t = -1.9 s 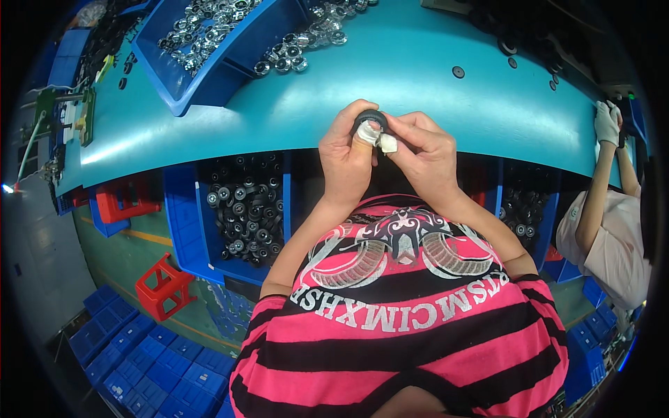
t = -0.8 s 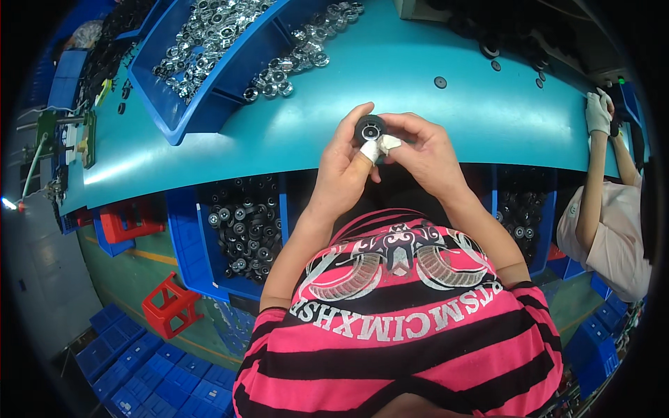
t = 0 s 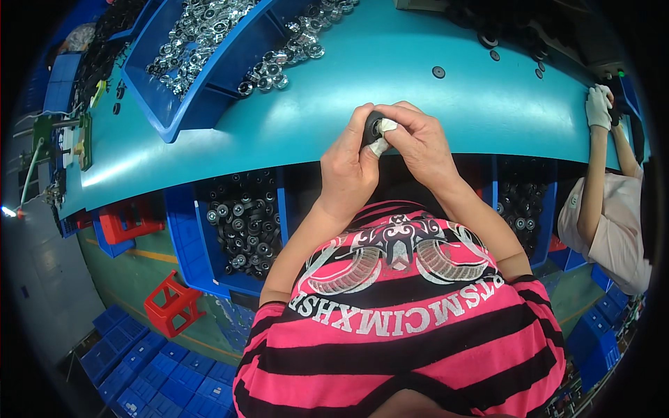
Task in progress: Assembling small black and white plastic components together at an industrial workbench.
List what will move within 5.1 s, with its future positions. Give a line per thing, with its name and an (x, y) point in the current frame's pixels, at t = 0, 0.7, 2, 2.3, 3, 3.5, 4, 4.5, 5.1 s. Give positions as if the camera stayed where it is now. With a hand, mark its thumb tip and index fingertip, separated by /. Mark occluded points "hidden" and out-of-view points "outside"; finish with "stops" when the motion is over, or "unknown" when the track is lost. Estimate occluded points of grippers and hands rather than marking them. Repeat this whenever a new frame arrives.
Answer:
black toy wheel with chrome hub: (375, 127) (373, 131) (380, 126) (373, 131) (360, 145) (370, 154) hidden hidden hidden
black rubber tire: (488, 39) (488, 39) (488, 39) (488, 39) (488, 39) (488, 39) (503, 38) (367, 132) (343, 142)
left hand: (374, 138)/(369, 108) (376, 145)/(371, 107) (390, 140)/(375, 105) (390, 147)/(373, 112) (369, 156)/(358, 128) (383, 162)/(366, 132) (331, 194)/(324, 168) (345, 156)/(344, 124) (337, 180)/(313, 145)
right hand: (386, 129)/(370, 113) (379, 130)/(369, 118) (399, 131)/(380, 103) (395, 140)/(374, 113) (383, 155)/(364, 133) (476, 93)/(465, 82) (531, 47)/(541, 37) (366, 164)/(352, 121) (324, 69)/(316, 48)

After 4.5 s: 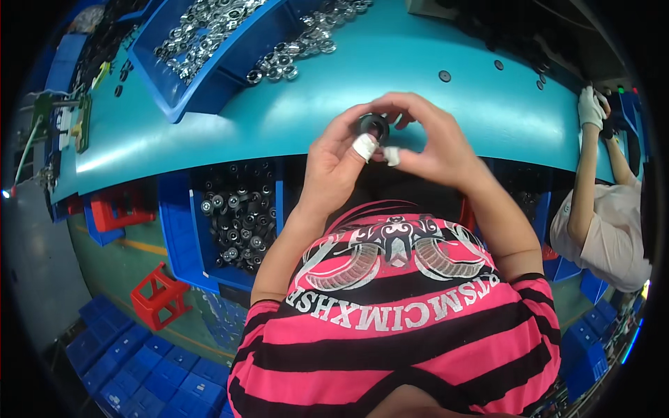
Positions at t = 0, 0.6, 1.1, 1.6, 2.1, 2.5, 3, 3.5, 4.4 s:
black rubber tire: (372, 129) (347, 137) (349, 138) (344, 136) (348, 135) (352, 136) (355, 139) (355, 133) (353, 138)
chrome wheel hub: hidden (324, 46) (332, 42) (356, 67) (383, 130) (384, 134) (367, 147) (363, 141) (358, 144)
left hand: (372, 138)/(371, 108) (360, 163)/(338, 125) (360, 159)/(342, 126) (305, 140)/(341, 122) (322, 132)/(350, 117) (330, 130)/(357, 115) (328, 144)/(352, 124) (349, 143)/(358, 118) (359, 138)/(360, 122)
right hand: (391, 147)/(382, 104) (347, 58)/(341, 37) (335, 53)/(331, 32) (360, 78)/(351, 64) (389, 145)/(376, 120) (389, 147)/(382, 123) (371, 163)/(377, 151) (379, 155)/(375, 141) (370, 160)/(362, 132)

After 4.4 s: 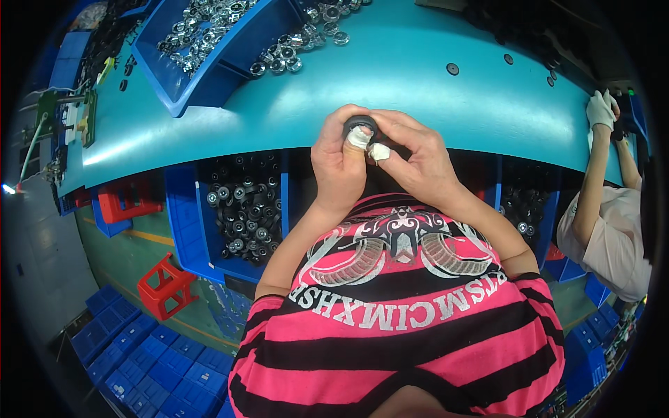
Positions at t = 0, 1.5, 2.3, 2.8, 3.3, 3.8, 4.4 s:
black rubber tire: (361, 129) (390, 99) (394, 104) (399, 109) (401, 111) (392, 105) (399, 107)
chrome wheel hub: (363, 133) (390, 103) (393, 107) (400, 111) (401, 113) (391, 108) (399, 110)
left hand: (363, 126)/(364, 110) (392, 116)/(384, 77) (392, 118)/(385, 90) (397, 123)/(389, 93) (394, 125)/(392, 91) (391, 116)/(384, 88) (387, 118)/(390, 89)
right hand: (375, 149)/(367, 120) (396, 107)/(380, 92) (409, 110)/(396, 93) (408, 109)/(400, 94) (404, 113)/(395, 99) (405, 114)/(397, 95) (400, 109)/(399, 101)

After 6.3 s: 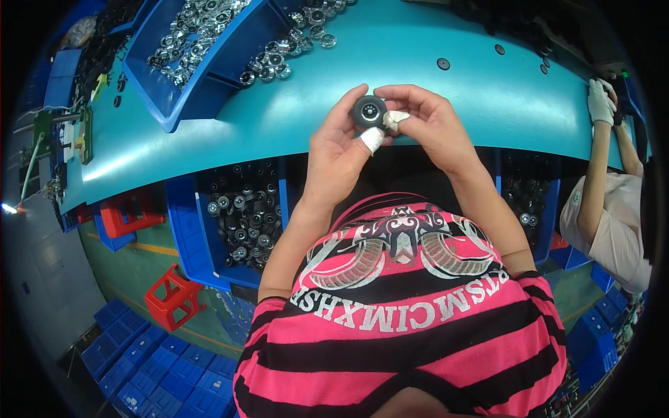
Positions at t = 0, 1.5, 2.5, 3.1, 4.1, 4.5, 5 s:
black rubber tire: (369, 112) (318, 175) hidden hidden hidden hidden hidden
chrome wheel hub: (369, 111) (318, 175) hidden hidden hidden hidden hidden
black rubber tire: hidden hidden (404, 110) (314, 143) (314, 146) (334, 138) (346, 140)
chrome wheel hub: (327, 42) (327, 42) (327, 42) (327, 42) (371, 99) (376, 123) (387, 119)
left hand: (376, 125)/(364, 89) (323, 189)/(306, 162) (372, 147)/(376, 110) (292, 154)/(307, 115) (332, 161)/(308, 129) (351, 153)/(328, 120) (361, 158)/(346, 119)
right hand: (390, 124)/(373, 98) (530, 59)/(527, 51) (421, 122)/(419, 85) (329, 53)/(315, 27) (344, 127)/(333, 106) (359, 145)/(348, 125) (377, 148)/(373, 122)

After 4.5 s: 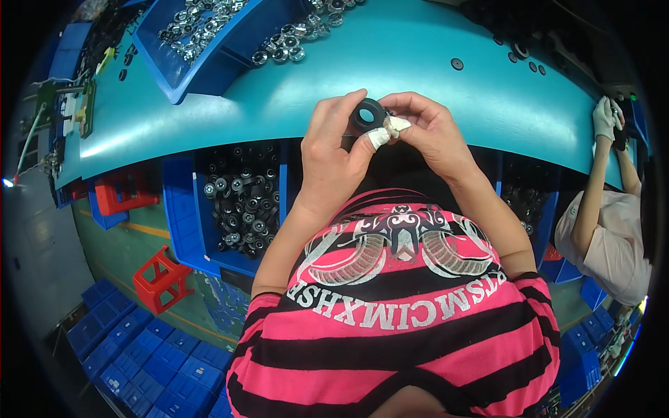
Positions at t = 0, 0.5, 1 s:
left hand: (382, 133)/(363, 96) (391, 141)/(380, 98) (388, 142)/(379, 100)
right hand: (390, 127)/(379, 105) (410, 132)/(408, 104) (403, 138)/(399, 111)

